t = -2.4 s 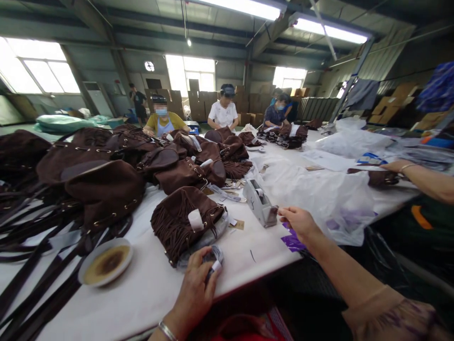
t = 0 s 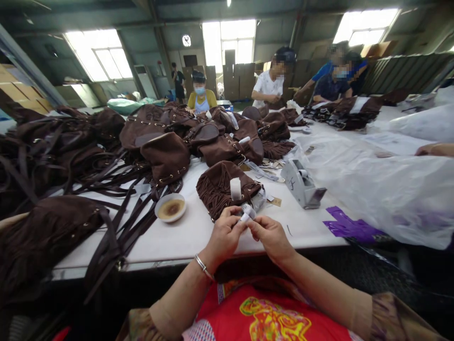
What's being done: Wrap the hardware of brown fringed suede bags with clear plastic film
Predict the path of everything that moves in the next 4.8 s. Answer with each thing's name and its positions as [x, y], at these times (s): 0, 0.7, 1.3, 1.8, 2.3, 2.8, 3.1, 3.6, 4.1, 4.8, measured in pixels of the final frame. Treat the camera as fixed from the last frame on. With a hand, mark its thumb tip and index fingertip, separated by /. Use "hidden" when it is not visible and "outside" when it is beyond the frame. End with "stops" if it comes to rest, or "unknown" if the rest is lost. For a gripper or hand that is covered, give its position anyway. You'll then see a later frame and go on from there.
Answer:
plastic-wrapped bag strap: [246, 213] [236, 234] [203, 214] stops
plastic-wrapped bag strap: [257, 200] [257, 200] [254, 234] [254, 233] [243, 231] [244, 228] [247, 232] [239, 234] [243, 236] [244, 229]
small cardboard strip: [245, 217] [238, 242] [220, 230] [207, 221] stops
left hand: [245, 222]/[248, 229] [240, 245]/[241, 245] [227, 228]/[236, 217] [242, 239]/[244, 239] [240, 238]/[237, 249] [239, 228]/[236, 230] [239, 229]/[238, 232] [235, 229]/[235, 234] [236, 231]/[237, 231] [238, 230]/[240, 233]
right hand: [249, 222]/[253, 230] [265, 212]/[260, 205] [270, 229]/[265, 230] [259, 237]/[261, 239] [256, 234]/[258, 238] [255, 237]/[253, 235] [244, 221]/[243, 223] [242, 226]/[244, 230] [250, 231]/[239, 217] [252, 224]/[246, 223]

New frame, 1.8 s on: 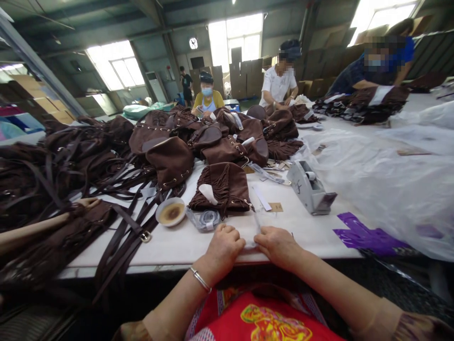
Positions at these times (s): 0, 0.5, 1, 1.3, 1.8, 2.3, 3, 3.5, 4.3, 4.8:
plastic-wrapped bag strap: [252, 242] [238, 241] [240, 238] [242, 243] [232, 245] [234, 249] [239, 239] stops
left hand: [241, 247]/[244, 247] [239, 247]/[236, 258] [238, 235]/[236, 237] [238, 236]/[238, 239] [234, 236]/[234, 242] [235, 239]/[236, 239] [237, 237]/[240, 241] [238, 236]/[239, 239] [236, 246]/[239, 245] [234, 246]/[236, 247]
right hand: [259, 245]/[262, 248] [256, 242]/[259, 247] [255, 246]/[253, 243] [243, 228]/[242, 230] [241, 233]/[244, 237] [250, 240]/[240, 223] [251, 232]/[246, 230] [250, 250]/[237, 252] [253, 238]/[251, 236] [248, 241]/[247, 242]

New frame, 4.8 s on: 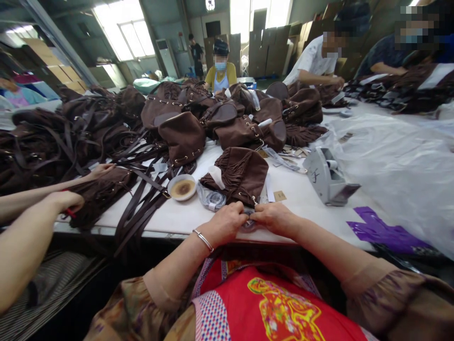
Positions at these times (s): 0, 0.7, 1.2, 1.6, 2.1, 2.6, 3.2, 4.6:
plastic-wrapped bag strap: [249, 220] [249, 217] [247, 213] [248, 207] stops
left hand: [242, 224]/[244, 225] [249, 226]/[246, 226] [248, 220]/[250, 226] [247, 215]/[251, 217] [246, 216]/[250, 217] [247, 216]/[251, 218] stops
right hand: [255, 221]/[254, 222] [258, 220]/[256, 222] [284, 188]/[278, 187] [284, 173]/[283, 175] [280, 167]/[279, 170] [289, 184]/[287, 187] [289, 185]/[288, 186] [277, 194]/[275, 196]

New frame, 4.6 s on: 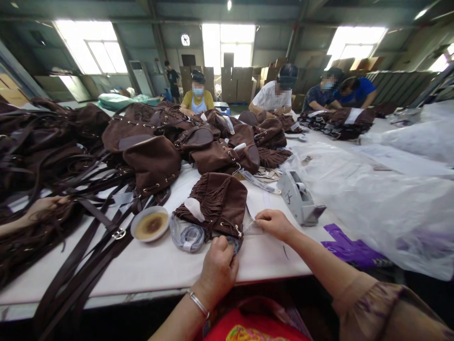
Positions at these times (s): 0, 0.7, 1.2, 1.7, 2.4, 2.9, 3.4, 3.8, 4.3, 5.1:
plastic-wrapped bag strap: [232, 244] [233, 244] [232, 243] [239, 241] [237, 251] [224, 253] [222, 249] [221, 248] [221, 259] [219, 261]
small cardboard strip: [250, 224] [275, 212] [270, 216] [252, 250] [252, 272] [238, 271] [233, 254] [234, 254] [225, 258] [223, 258]
left hand: [231, 256]/[233, 260] [232, 255]/[234, 260] [235, 252]/[234, 259] [239, 235]/[237, 238] [239, 250]/[238, 263] [230, 258]/[226, 256] [229, 256]/[225, 269] [226, 255]/[222, 263] [227, 263]/[228, 264] [226, 263]/[228, 266]
right hand: [259, 222]/[257, 225] [280, 222]/[286, 224] [273, 222]/[274, 226] [255, 253]/[260, 260] [245, 249]/[241, 251] [230, 251]/[230, 252] [236, 263]/[238, 266] [237, 267]/[235, 255] [231, 252]/[226, 259] [226, 252]/[224, 265]

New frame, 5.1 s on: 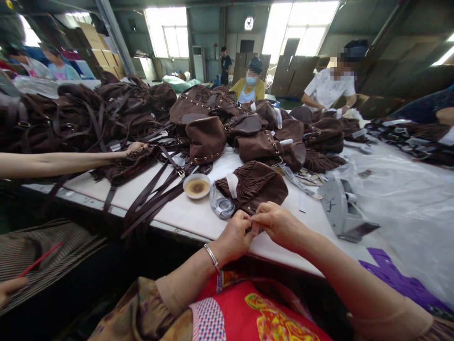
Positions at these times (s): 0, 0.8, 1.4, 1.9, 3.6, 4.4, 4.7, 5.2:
plastic-wrapped bag strap: [251, 227] [251, 228] [254, 226] [250, 228] [264, 220] [266, 224] [264, 224] [267, 228]
small cardboard strip: [254, 227] [255, 229] [254, 226] [252, 228] [266, 226] stops
left hand: [256, 232]/[257, 235] [256, 233]/[254, 238] [258, 233]/[260, 233] [257, 233]/[253, 238] [268, 226]/[265, 231] [266, 232]/[269, 233] [264, 234]/[267, 233] [264, 233]/[272, 227]
right hand: [259, 222]/[256, 232] [255, 223]/[259, 230] [256, 224]/[256, 229] [257, 225]/[258, 232] [381, 218]/[377, 220] [280, 233]/[278, 243] [267, 228]/[271, 241] [263, 229]/[271, 238]

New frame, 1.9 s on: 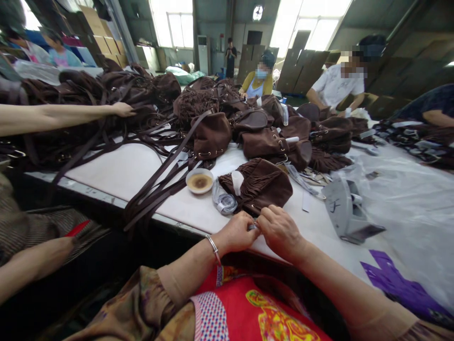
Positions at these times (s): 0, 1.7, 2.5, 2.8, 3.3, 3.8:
plastic-wrapped bag strap: [253, 225] [268, 218] [270, 221] [268, 222] [271, 225] [272, 230]
small cardboard strip: [255, 225] [270, 224] stops
left hand: [261, 230]/[256, 236] [273, 224]/[269, 228] [270, 230]/[272, 231] [267, 232]/[271, 231] [267, 231]/[276, 225] [269, 230]/[273, 230]
right hand: [261, 222]/[262, 229] [389, 221]/[384, 223] [285, 232]/[282, 241] [272, 226]/[275, 239] [266, 227]/[274, 236] [271, 230]/[273, 237]

